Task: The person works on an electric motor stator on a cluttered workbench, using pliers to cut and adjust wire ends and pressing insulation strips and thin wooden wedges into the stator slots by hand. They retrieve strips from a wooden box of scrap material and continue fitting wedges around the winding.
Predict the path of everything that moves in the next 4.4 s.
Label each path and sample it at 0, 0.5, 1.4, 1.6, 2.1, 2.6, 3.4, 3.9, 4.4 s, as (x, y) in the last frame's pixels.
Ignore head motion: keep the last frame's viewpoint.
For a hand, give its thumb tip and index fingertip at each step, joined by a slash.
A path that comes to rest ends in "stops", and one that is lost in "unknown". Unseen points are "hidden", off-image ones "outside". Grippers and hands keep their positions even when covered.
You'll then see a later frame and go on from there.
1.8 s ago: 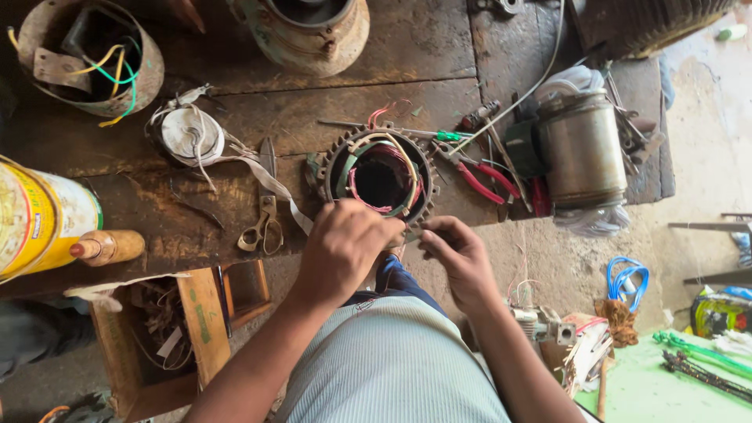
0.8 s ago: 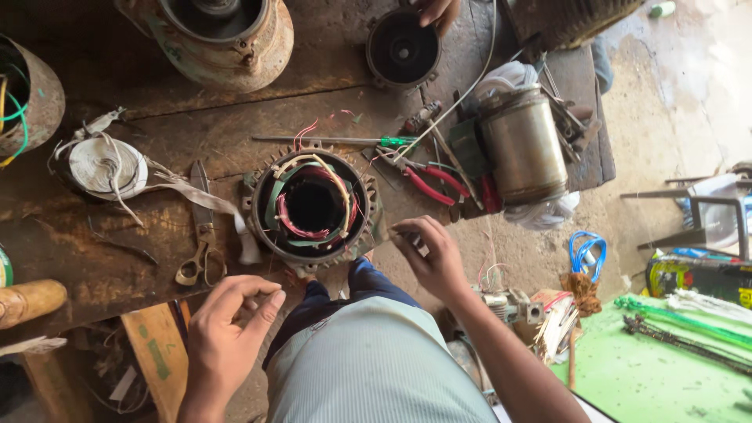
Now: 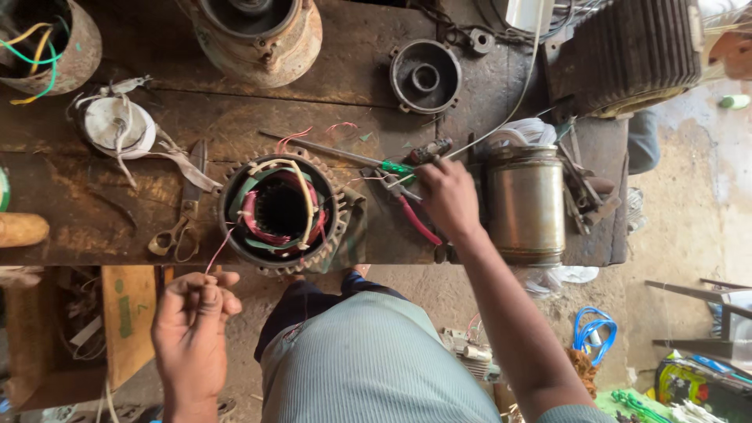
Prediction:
long cream insulation sleeve: (110, 403) (110, 403) (110, 403) (110, 403) (110, 403) (110, 403) (110, 403) (110, 403) (197, 338)
left hand: (214, 290)/(214, 283) (231, 295)/(228, 285) (176, 157)/(169, 164) (172, 167)/(166, 182) (185, 161)/(168, 174) (192, 176)/(181, 193) (119, 220)/(128, 234) outside outside
right hand: (421, 185)/(415, 174) (426, 216)/(422, 204) (119, 384)/(123, 347) (132, 358)/(116, 346) (136, 386)/(115, 360) outside/(106, 405) (192, 361)/(153, 355) (194, 286)/(191, 279) outside/(29, 417)

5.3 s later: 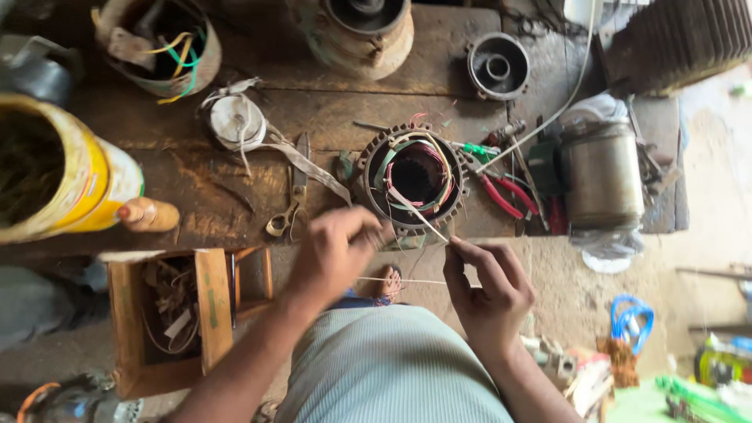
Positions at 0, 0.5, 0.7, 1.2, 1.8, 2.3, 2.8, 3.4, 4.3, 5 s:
metal scissors: (297, 195) (297, 195) (297, 195) (297, 195) (297, 195) (297, 195) (305, 201) (292, 259) (284, 206) (284, 206)
long cream insulation sleeve: (419, 216) (400, 236) (381, 248) (471, 256) (361, 173) (109, 275) (49, 10) (288, 175) (307, 151) (307, 151)
left hand: (395, 228)/(379, 227) (398, 256)/(393, 248) (397, 277)/(419, 253) (450, 246)/(445, 238) (340, 258)/(352, 256) (164, 316)/(173, 308) (43, 89)/(70, 81) (267, 237)/(259, 237) (354, 229)/(364, 208) (435, 304)/(441, 284)
right hand: (454, 251)/(458, 238) (417, 264)/(419, 255) (419, 282)/(422, 277) (692, 242)/(673, 224) (440, 309)/(421, 303) (290, 247)/(278, 227) (305, 231)/(318, 233) (300, 285)/(325, 288) (403, 294)/(399, 277) (556, 239)/(545, 228)

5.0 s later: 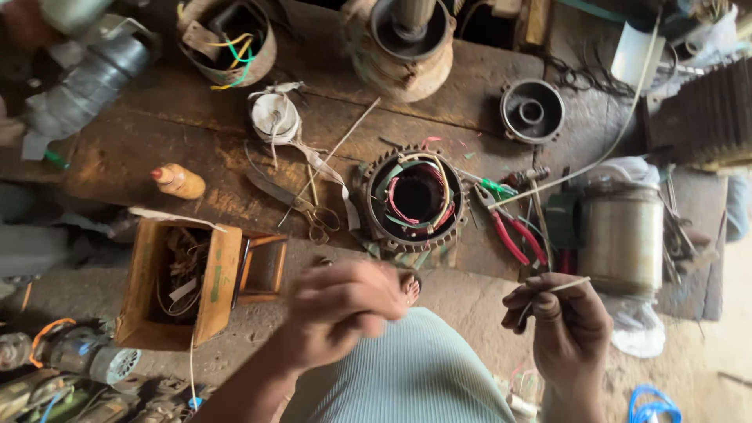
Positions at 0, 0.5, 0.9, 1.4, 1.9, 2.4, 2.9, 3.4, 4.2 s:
short thin cream sleeve piece: (562, 287) (523, 281) (527, 292) (536, 302) (536, 303) (525, 299) (435, 256) (421, 242) (386, 267)
left hand: (385, 320)/(397, 303) (445, 311)/(439, 298) (447, 316)/(445, 301) (449, 319)/(448, 304) (449, 321)/(448, 305) (438, 305)/(439, 276) (411, 253)/(410, 235) (394, 243)/(401, 229) (390, 301)/(404, 287)
right hand: (543, 293)/(534, 279) (476, 294)/(483, 275) (487, 305)/(497, 289) (485, 312)/(496, 293) (486, 314)/(498, 294) (479, 301)/(486, 287) (443, 264)/(451, 258) (448, 239)/(447, 232) (397, 342)/(397, 318)

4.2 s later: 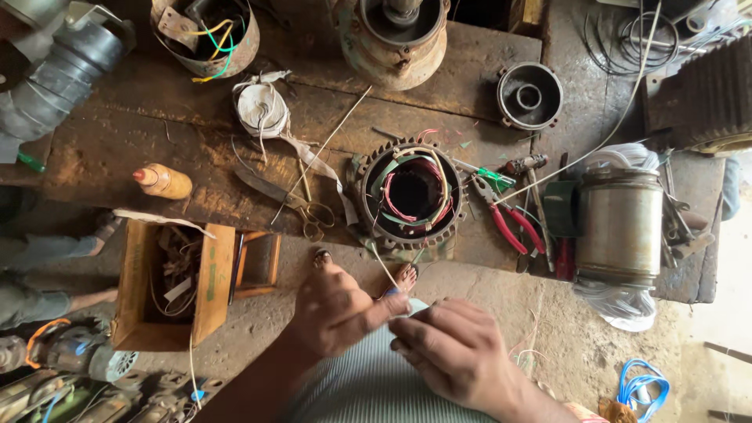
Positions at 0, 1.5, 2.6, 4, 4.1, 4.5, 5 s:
left hand: (390, 303)/(404, 289) (276, 248)/(267, 249) (157, 331)/(155, 337) (166, 284)/(149, 276) (167, 272)/(146, 264) (180, 274)/(176, 260) (146, 276)/(139, 284)
right hand: (399, 346)/(399, 323) (356, 300)/(349, 288) (289, 295)/(291, 281) (329, 291)/(331, 279) (332, 292)/(335, 278) (344, 288)/(347, 277) (329, 299)/(324, 284)

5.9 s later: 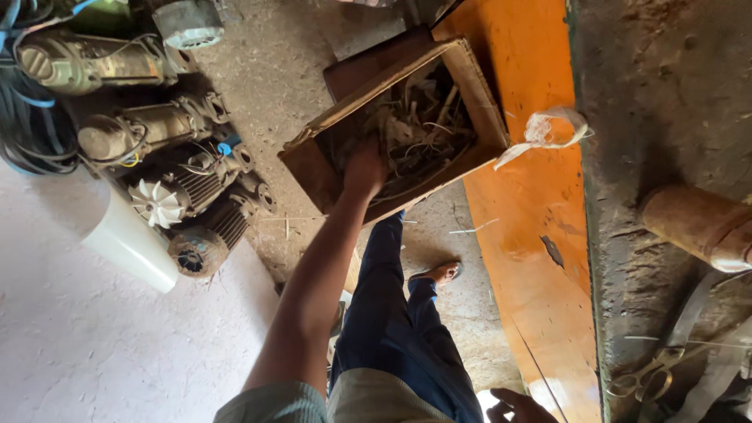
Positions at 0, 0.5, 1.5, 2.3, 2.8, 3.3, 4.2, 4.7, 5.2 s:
short thick tan sleeve piece: hidden hidden (366, 135) (393, 179) (370, 194) (497, 375) outside (354, 176) (398, 176)
left hand: (391, 137)/(384, 121) (382, 128)/(374, 122) (377, 138)/(370, 127) (404, 172)/(402, 166) (387, 186)/(374, 186) (503, 395)/(503, 381) outside (389, 168)/(363, 157) (401, 147)/(397, 132)
right hand: (476, 402)/(475, 363) (480, 397)/(489, 373) (473, 407)/(481, 381) (487, 419)/(496, 396) (491, 418)/(500, 396) (504, 420)/(515, 391) outside outside outside

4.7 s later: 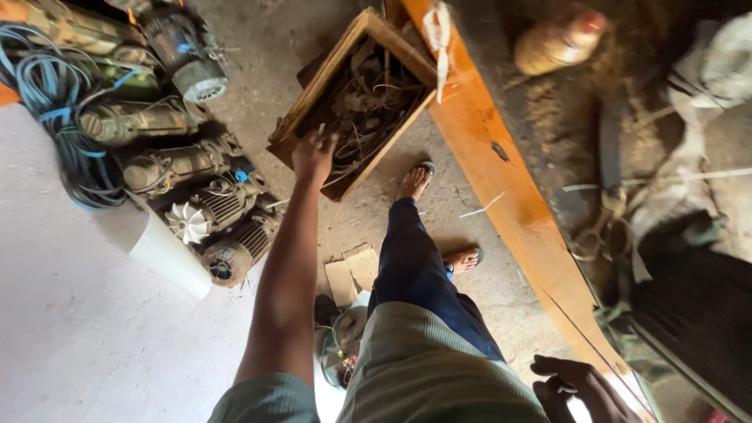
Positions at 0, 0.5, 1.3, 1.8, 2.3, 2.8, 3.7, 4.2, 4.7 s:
short thick tan sleeve piece: (320, 133) (342, 107) (457, 202) (552, 314) (572, 350) (503, 253) hidden hidden hidden
left hand: (345, 118)/(326, 117) (335, 80)/(332, 71) (487, 215)/(494, 214) (510, 281)/(521, 270) (514, 290)/(522, 274) (485, 254)/(470, 260) (346, 111)/(347, 99) (381, 112)/(376, 97) (342, 121)/(354, 96)
right hand: (537, 375)/(540, 358) (519, 346)/(524, 325) (555, 349)/(572, 319) (599, 392)/(612, 381) outside outside (549, 239)/(578, 241) (558, 240)/(583, 257) (562, 242)/(585, 262)

